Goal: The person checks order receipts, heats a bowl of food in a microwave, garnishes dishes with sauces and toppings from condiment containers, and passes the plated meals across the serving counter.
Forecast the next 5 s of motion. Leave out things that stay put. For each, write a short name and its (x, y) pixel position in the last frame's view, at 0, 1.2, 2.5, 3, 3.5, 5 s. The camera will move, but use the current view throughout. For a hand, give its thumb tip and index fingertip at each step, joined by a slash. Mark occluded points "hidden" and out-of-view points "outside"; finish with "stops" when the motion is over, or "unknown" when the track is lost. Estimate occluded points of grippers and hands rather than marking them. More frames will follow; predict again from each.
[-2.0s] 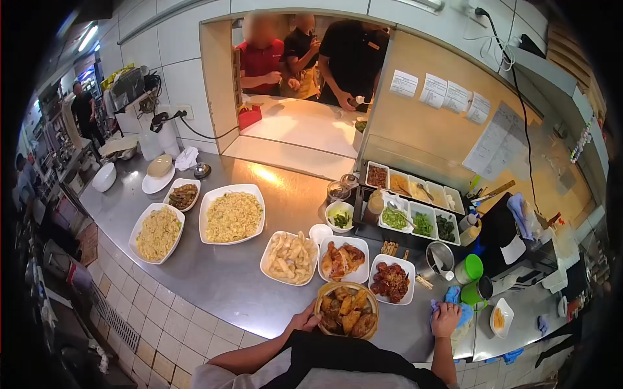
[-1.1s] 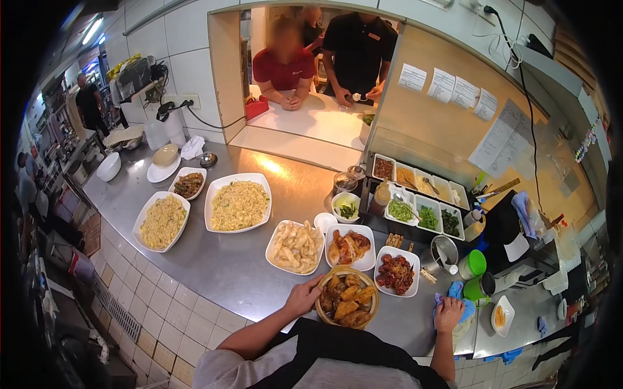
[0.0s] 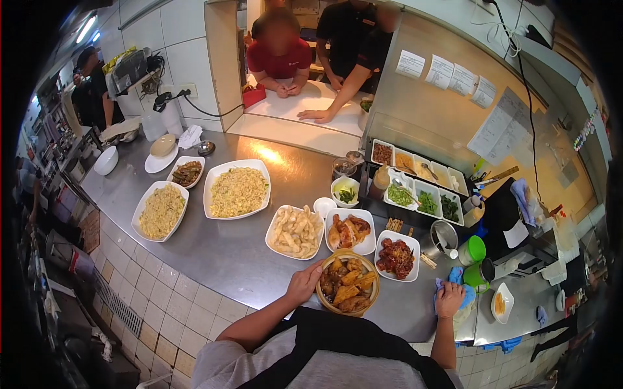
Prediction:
left hand: (319, 268)/(322, 262) (320, 268)/(323, 261) (320, 267)/(323, 259) (320, 267)/(322, 260) (315, 274)/(315, 270) (225, 376)/(229, 374)

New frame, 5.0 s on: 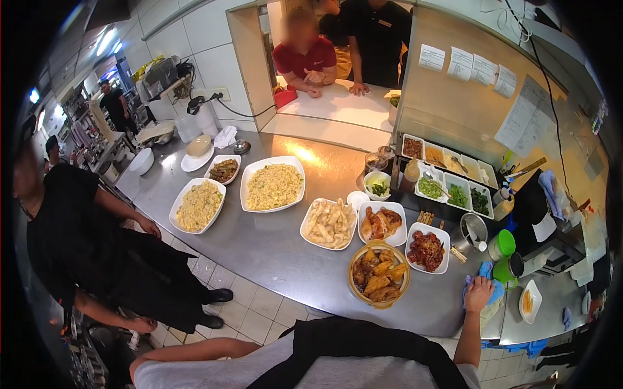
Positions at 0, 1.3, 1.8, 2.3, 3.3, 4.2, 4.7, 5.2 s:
left hand: (251, 362)/(255, 360) (240, 295)/(245, 284) (262, 383)/(266, 381) (212, 317)/(209, 309) (106, 330)/(96, 363) (106, 280)/(89, 311) (108, 283)/(95, 315) (112, 284)/(96, 316)
right hand: (474, 283)/(475, 281) (473, 283)/(475, 280) (474, 283)/(477, 279) (471, 283)/(477, 282) (151, 175)/(146, 168) (189, 253)/(189, 248) (270, 294)/(259, 274) (253, 268)/(254, 247)

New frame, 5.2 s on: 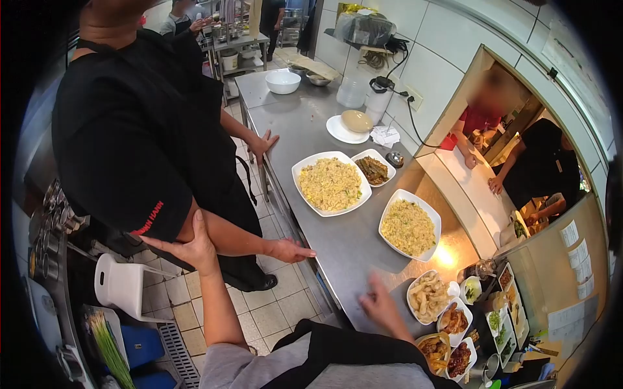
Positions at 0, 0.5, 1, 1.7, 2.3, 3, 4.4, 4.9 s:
small metal tongs: hidden hidden hidden hidden hidden hidden (429, 381) (441, 355)
left hand: (197, 211)/(139, 233) (201, 185)/(143, 204) (207, 157)/(166, 154) (378, 338)/(380, 336) (414, 357)/(419, 342) (410, 341)/(411, 332) (412, 347)/(414, 340) (409, 347)/(413, 340)
right hand: (360, 297)/(371, 276) (479, 266)/(473, 255) (340, 314)/(348, 290) (397, 369)/(396, 357) outside (487, 372)/(487, 366) outside/(439, 384) (450, 365)/(451, 357)

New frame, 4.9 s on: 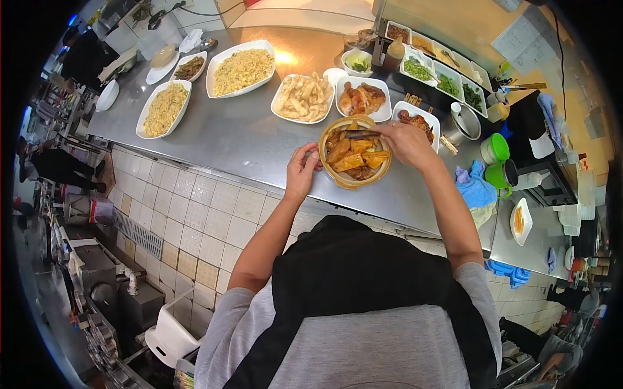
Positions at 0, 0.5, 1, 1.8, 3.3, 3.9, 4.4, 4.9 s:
tan clay pot of braised chicken: (355, 152) (353, 152) (354, 151) (356, 151) (354, 157) (355, 173) stops
blue cleaning cloth: (476, 189) (476, 189) (476, 189) (476, 189) (450, 181) (452, 186) (430, 186) (432, 186)
small metal tongs: (361, 134) (352, 144) (364, 133) (386, 146) hidden hidden hidden hidden
left hand: (316, 154)/(317, 145) (321, 158)/(319, 145) (322, 159)/(319, 146) (321, 159)/(319, 146) (317, 140)/(315, 134) (327, 158)/(326, 143) (330, 151)/(330, 141) (326, 151)/(328, 142)
right hand: (385, 138)/(377, 129) (381, 149)/(367, 138) (389, 139)/(380, 132) (412, 143)/(405, 141) (438, 182)/(439, 182) (403, 187)/(407, 179) (387, 162)/(384, 159) (388, 164)/(389, 159)

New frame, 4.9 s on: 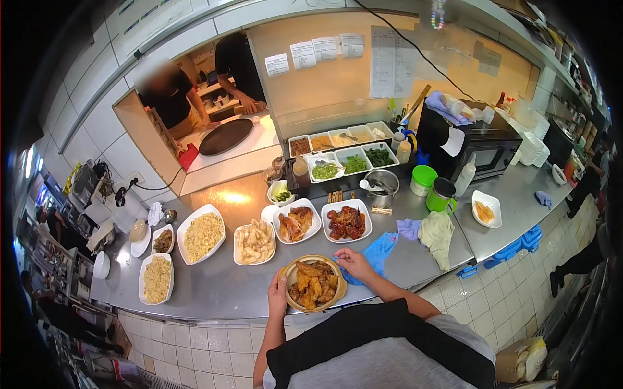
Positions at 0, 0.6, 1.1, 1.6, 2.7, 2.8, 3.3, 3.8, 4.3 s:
blue cleaning cloth: (376, 256) (376, 255) (367, 263) (364, 274) (350, 256) (347, 254) (347, 250) (345, 253) (343, 256)
left hand: (284, 276)/(284, 269) (284, 276)/(285, 270) (288, 277)/(277, 266) (367, 282)/(362, 262) (286, 272)/(290, 272) (286, 272)/(291, 272) (286, 279)/(289, 277) (301, 260)/(303, 258) (295, 272)/(295, 268)
right hand: (336, 261)/(335, 257) (335, 262)/(335, 258) (353, 262)/(351, 260) (375, 258)/(372, 254) (309, 253)/(309, 250) (304, 256)/(303, 254) (326, 257)/(325, 254) (326, 261)/(324, 259) (353, 245)/(352, 244)

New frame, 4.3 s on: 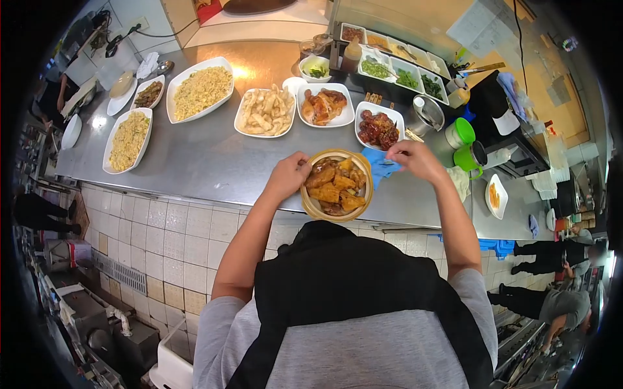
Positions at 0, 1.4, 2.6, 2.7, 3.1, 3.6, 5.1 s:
tan clay pot of braised chicken: (336, 185) (322, 189) (316, 180) (316, 181) (316, 180) (316, 180) (318, 175)
blue cleaning cloth: (380, 165) (366, 180) (387, 179) (387, 179) (379, 176) (378, 174) (367, 175)
left hand: (311, 161)/(311, 157) (300, 160)/(305, 155) (287, 159)/(293, 155) (287, 159)/(291, 153) (285, 161)/(291, 156) (285, 161)/(291, 156) (281, 162)/(285, 157)
right hand: (392, 158)/(390, 157) (356, 163)/(355, 161) (404, 177)/(406, 175) (404, 174)/(405, 175) (379, 178)/(381, 177) (377, 188)/(380, 180) (376, 178)/(381, 171)

